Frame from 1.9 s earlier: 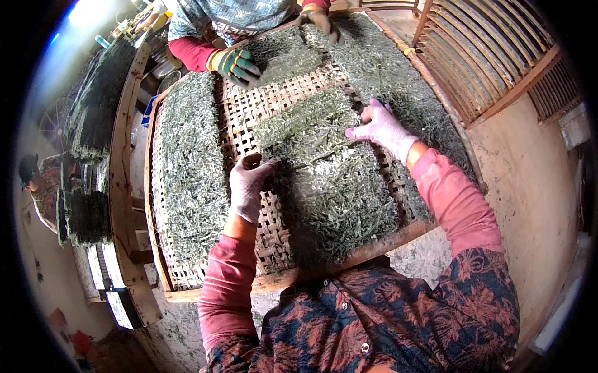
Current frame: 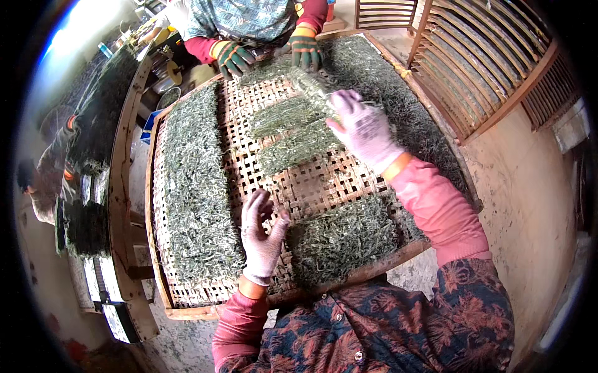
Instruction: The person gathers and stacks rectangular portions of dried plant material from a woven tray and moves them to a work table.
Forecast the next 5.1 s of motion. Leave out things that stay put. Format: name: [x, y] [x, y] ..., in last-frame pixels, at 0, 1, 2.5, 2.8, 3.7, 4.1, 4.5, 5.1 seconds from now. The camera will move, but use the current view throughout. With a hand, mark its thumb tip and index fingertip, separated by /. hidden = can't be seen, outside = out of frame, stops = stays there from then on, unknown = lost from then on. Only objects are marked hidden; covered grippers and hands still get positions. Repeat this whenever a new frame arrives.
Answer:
dried green plant slab: [316, 93] [305, 118] [305, 118] [305, 118] [305, 118] hidden hidden hidden
dried green plant slab: [341, 238] [344, 246] [366, 106] [328, 103] [343, 112] hidden hidden hidden
dried green plant slab: [445, 195] [445, 195] [445, 195] [445, 195] [445, 195] [445, 195] [464, 183] [470, 187]
left hand: [283, 214]/[262, 192] [315, 245]/[301, 207] [305, 181]/[278, 136] [289, 162]/[270, 127] [342, 221]/[339, 184] [398, 237]/[416, 217] [398, 209]/[389, 191] [416, 229]/[407, 193]
right hand: [334, 120]/[340, 93] [365, 223]/[368, 186] [390, 141]/[375, 130] [342, 110]/[338, 107] [421, 131]/[423, 117] [471, 186]/[467, 167] [448, 185]/[449, 160] [457, 196]/[460, 165]

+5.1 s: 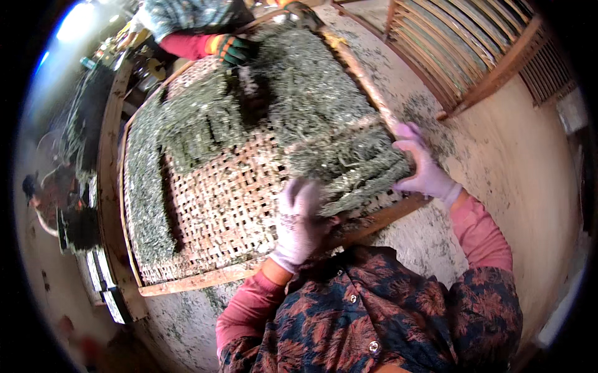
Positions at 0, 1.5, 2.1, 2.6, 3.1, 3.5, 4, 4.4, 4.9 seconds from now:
dried green plant slab: [360, 177] [336, 141] [339, 135] [266, 120] [173, 91] [175, 103] stops
dried green plant slab: hidden [312, 87] [312, 87] [312, 87] [312, 87] [312, 87] [321, 72] [312, 70] [355, 102]
left hand: [333, 220]/[312, 181] [289, 164]/[285, 145] [316, 166]/[285, 125] [245, 175]/[218, 153] [190, 136]/[176, 109] [299, 144]/[298, 110] [282, 95]/[278, 79] [275, 65]/[259, 73] [322, 132]/[307, 105]
right hand: [394, 181]/[396, 143] [378, 138]/[372, 116] [360, 138]/[365, 97] [387, 167]/[394, 131] [383, 171]/[388, 146] [377, 172]/[385, 149] [373, 175]/[380, 154] [369, 174]/[375, 153] [365, 154]/[376, 106]

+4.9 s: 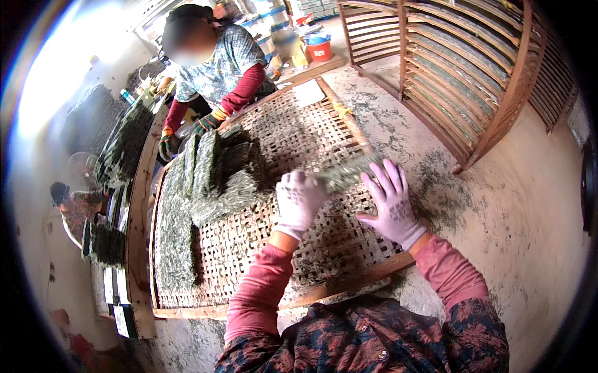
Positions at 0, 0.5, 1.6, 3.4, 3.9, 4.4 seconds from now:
dried green plant slab: [346, 173] [278, 163] [246, 156] [264, 174] hidden hidden
dried green plant slab: [176, 266] [176, 266] [176, 266] [215, 153] [194, 180] [194, 180]
left hand: [326, 197]/[312, 175] [228, 217]/[187, 186] [200, 168]/[189, 165] [220, 209]/[194, 194] [181, 221]/[166, 205] [166, 267]/[161, 251]
right hand: [359, 216]/[364, 175] [280, 169]/[292, 164] [235, 139]/[260, 153] [266, 140]/[253, 147] [210, 171]/[195, 141] [211, 156]/[218, 127]

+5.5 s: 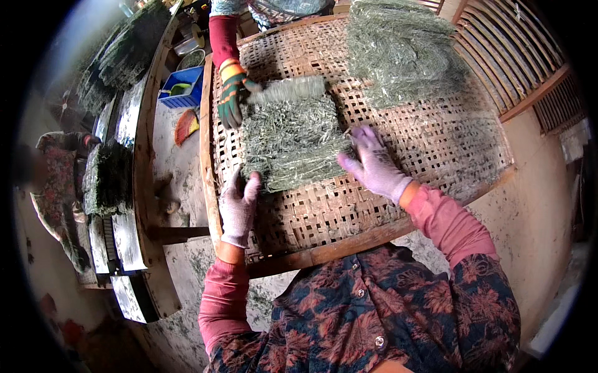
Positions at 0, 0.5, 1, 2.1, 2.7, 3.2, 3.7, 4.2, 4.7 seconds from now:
woven bamboo tray: [341, 126] [341, 126] [341, 126] [341, 126] [341, 126] [341, 126] [338, 118] [342, 118] [346, 109]
dried green plant slab: [299, 166] [328, 189] [437, 48] [436, 58] [436, 58] [436, 58] hidden hidden hidden
dried green plant slab: [292, 121] [292, 121] [288, 127] [294, 110] [346, 14] [333, 19] hidden hidden hidden
left hand: [256, 178]/[244, 168] [291, 218]/[266, 175] [270, 166]/[265, 136] [294, 147]/[275, 119] outside/[367, 13] [292, 101]/[292, 105] [190, 196]/[179, 201] [196, 178]/[200, 189] [192, 160]/[205, 164]
right hand: [339, 162]/[350, 136] [369, 199]/[362, 161] [468, 51]/[453, 43] [498, 109]/[501, 98] [487, 107]/[487, 98] [464, 98]/[459, 96] [486, 153]/[480, 149] [455, 224]/[436, 223] [428, 194]/[419, 181]

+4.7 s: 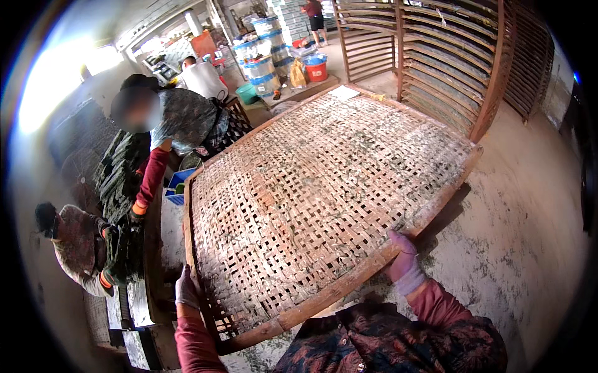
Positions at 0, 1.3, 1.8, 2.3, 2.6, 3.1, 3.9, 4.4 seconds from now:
woven bamboo tray: [313, 196] [321, 191] [318, 197] [332, 204] [328, 192] [330, 179] [307, 203] [247, 208]
left hand: [185, 263]/[197, 266] [231, 260]/[241, 258] [226, 243]/[235, 245] [234, 229]/[240, 229] [225, 247]/[237, 242] [185, 316]/[187, 310] [180, 327]/[184, 332] [182, 329]/[184, 330]
right hand: [394, 232]/[382, 226] [371, 175]/[363, 159] [397, 164]/[396, 158] [418, 196]/[414, 193] [411, 186]/[409, 183] [396, 185]/[390, 182] [247, 224]/[251, 205] [229, 277]/[230, 273]

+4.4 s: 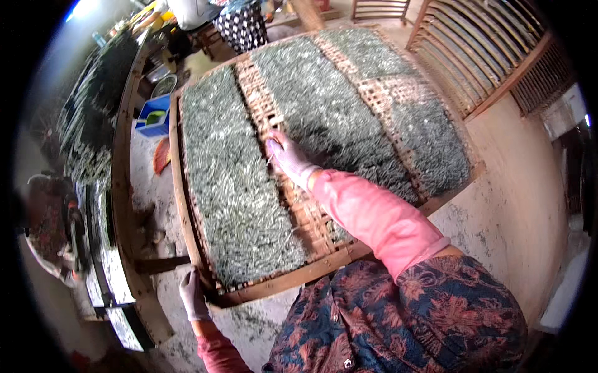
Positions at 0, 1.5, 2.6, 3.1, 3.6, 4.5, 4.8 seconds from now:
dried green plant slab: [327, 126] [315, 93] [311, 104] stops
dried green plant slab: hidden [339, 143] [339, 143] [341, 142] [344, 161] [323, 127] [332, 125]
left hand: [188, 268]/[191, 268] [278, 120]/[271, 106] [277, 119]/[261, 110] [312, 158]/[284, 136] [332, 180]/[309, 146] [294, 143]/[259, 133] [339, 196]/[320, 170]
right hand: [265, 142]/[262, 136] [346, 88]/[344, 75] [336, 100]/[341, 87] [359, 130]/[361, 107] [378, 154]/[383, 140] [345, 113]/[359, 84] [375, 166]/[374, 136]

